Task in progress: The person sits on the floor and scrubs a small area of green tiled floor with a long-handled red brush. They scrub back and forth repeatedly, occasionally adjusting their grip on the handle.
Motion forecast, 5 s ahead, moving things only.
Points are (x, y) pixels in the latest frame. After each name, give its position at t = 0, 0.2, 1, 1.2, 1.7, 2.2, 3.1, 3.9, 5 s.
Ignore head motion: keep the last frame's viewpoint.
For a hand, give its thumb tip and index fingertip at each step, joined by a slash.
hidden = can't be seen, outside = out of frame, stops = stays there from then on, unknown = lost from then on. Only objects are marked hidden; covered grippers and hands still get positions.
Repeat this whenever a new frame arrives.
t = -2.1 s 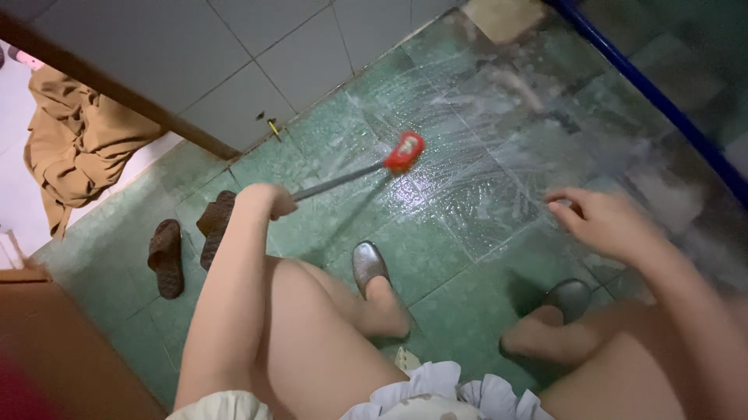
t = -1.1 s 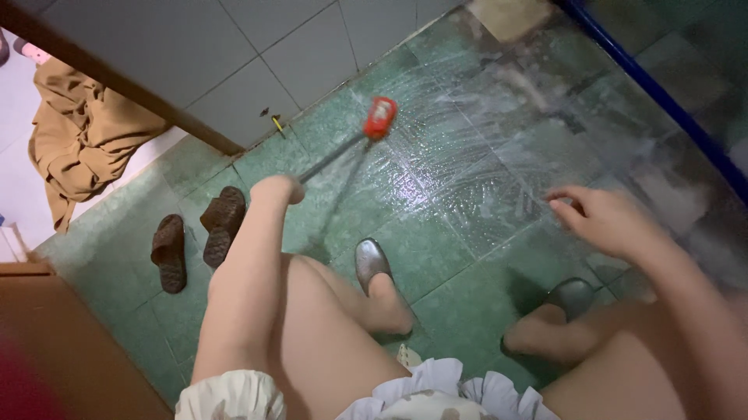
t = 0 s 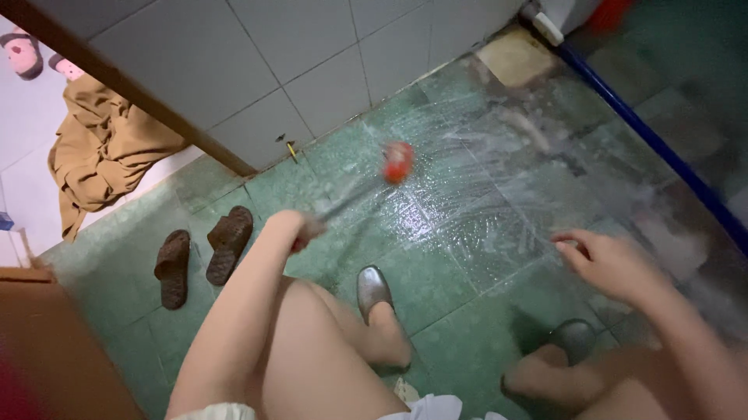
long-handled red scrub brush: (356, 195) (382, 205) (358, 191) (348, 175) (360, 193) (373, 224) (368, 220) (352, 195) (362, 193)
left hand: (317, 231)/(315, 237) (333, 231)/(314, 246) (314, 226)/(305, 235) (311, 222)/(311, 224) (308, 225)/(308, 227) (321, 251)/(298, 261) (309, 247)/(295, 249) (304, 228)/(295, 229) (324, 236)/(313, 243)
right hand: (561, 250)/(552, 244) (556, 247)/(551, 248) (552, 250)/(547, 247) (550, 247)/(543, 244) (545, 249)/(540, 250) (541, 249)/(538, 248) (545, 249)/(540, 247) (541, 243)/(534, 241) (546, 252)/(540, 251)

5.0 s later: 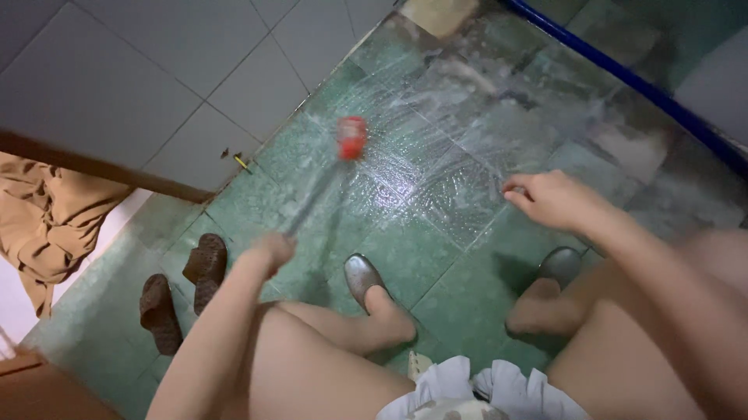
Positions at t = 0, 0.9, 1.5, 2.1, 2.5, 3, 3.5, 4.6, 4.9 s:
long-handled red scrub brush: (321, 187) (355, 192) (340, 186) (300, 171) (304, 167) (355, 189) (292, 161) (357, 196) (298, 170)
left hand: (295, 240)/(288, 250) (313, 234)/(300, 244) (306, 234)/(293, 244) (279, 225)/(275, 232) (263, 231)/(279, 215) (306, 227)/(297, 232) (275, 213)/(276, 224) (311, 231)/(296, 243) (262, 226)/(278, 222)
right hand: (507, 196)/(502, 196) (503, 193)/(500, 195) (506, 192)/(501, 189) (558, 137)/(550, 127) (498, 185)/(492, 182) (495, 198)/(488, 190) (494, 194)/(488, 188) stops

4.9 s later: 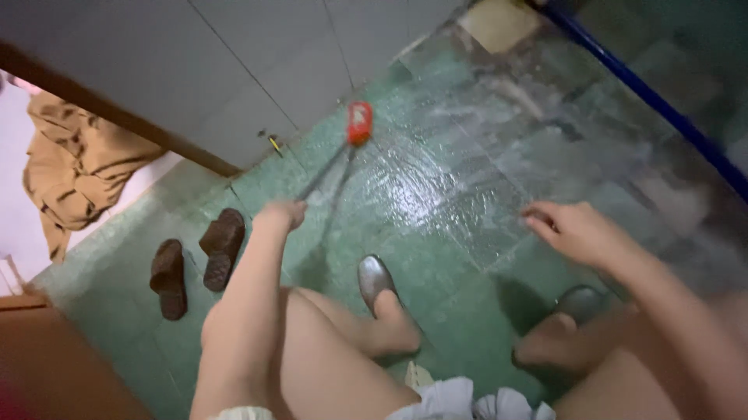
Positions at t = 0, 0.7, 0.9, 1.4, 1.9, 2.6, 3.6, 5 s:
long-handled red scrub brush: (331, 163) (320, 164) (371, 188) (327, 165) (335, 167) (354, 165) (428, 149) (383, 105)
left hand: (287, 213)/(301, 212) (305, 203)/(288, 220) (329, 221)/(318, 237) (312, 208)/(298, 223) (313, 214)/(310, 222) (329, 209)/(322, 216) (383, 183)/(364, 194) (352, 149)/(338, 163)
right hand: (529, 223)/(523, 217) (533, 222)/(527, 218) (531, 221)/(529, 216) (537, 228)/(531, 224) (532, 229)/(528, 226) (527, 227)/(524, 223) (559, 208)/(549, 203) (540, 203)/(533, 202)

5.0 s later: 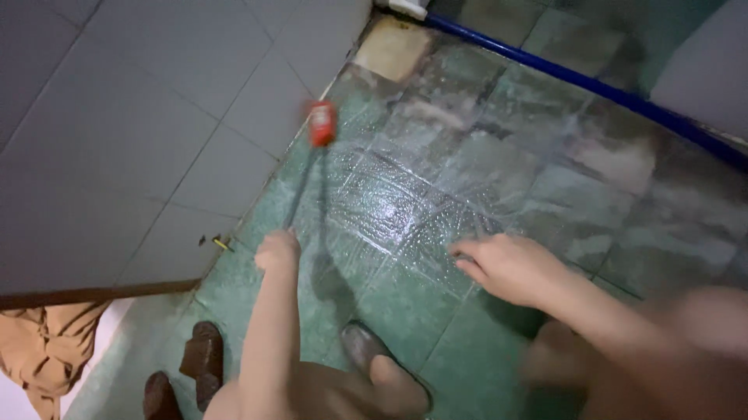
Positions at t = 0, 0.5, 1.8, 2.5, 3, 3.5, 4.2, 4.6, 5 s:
long-handled red scrub brush: (305, 177) (374, 195) (329, 202) (324, 224) (310, 232) (332, 243) (312, 240) (355, 249) (357, 239)
left hand: (290, 232)/(283, 249) (335, 253)/(322, 266) (309, 262)/(297, 281) (316, 286)/(315, 289) (305, 293)/(301, 286) (319, 286)/(309, 305) (312, 286)/(307, 300) (330, 298)/(321, 312) (348, 302)/(342, 304)
right hand: (461, 266)/(459, 260) (458, 265)/(454, 258) (465, 260)/(461, 253) (485, 266)/(484, 262) (491, 266)/(487, 257) (480, 265)/(475, 253) (471, 273)/(468, 264) (471, 274)/(470, 264) (477, 270)/(475, 264)

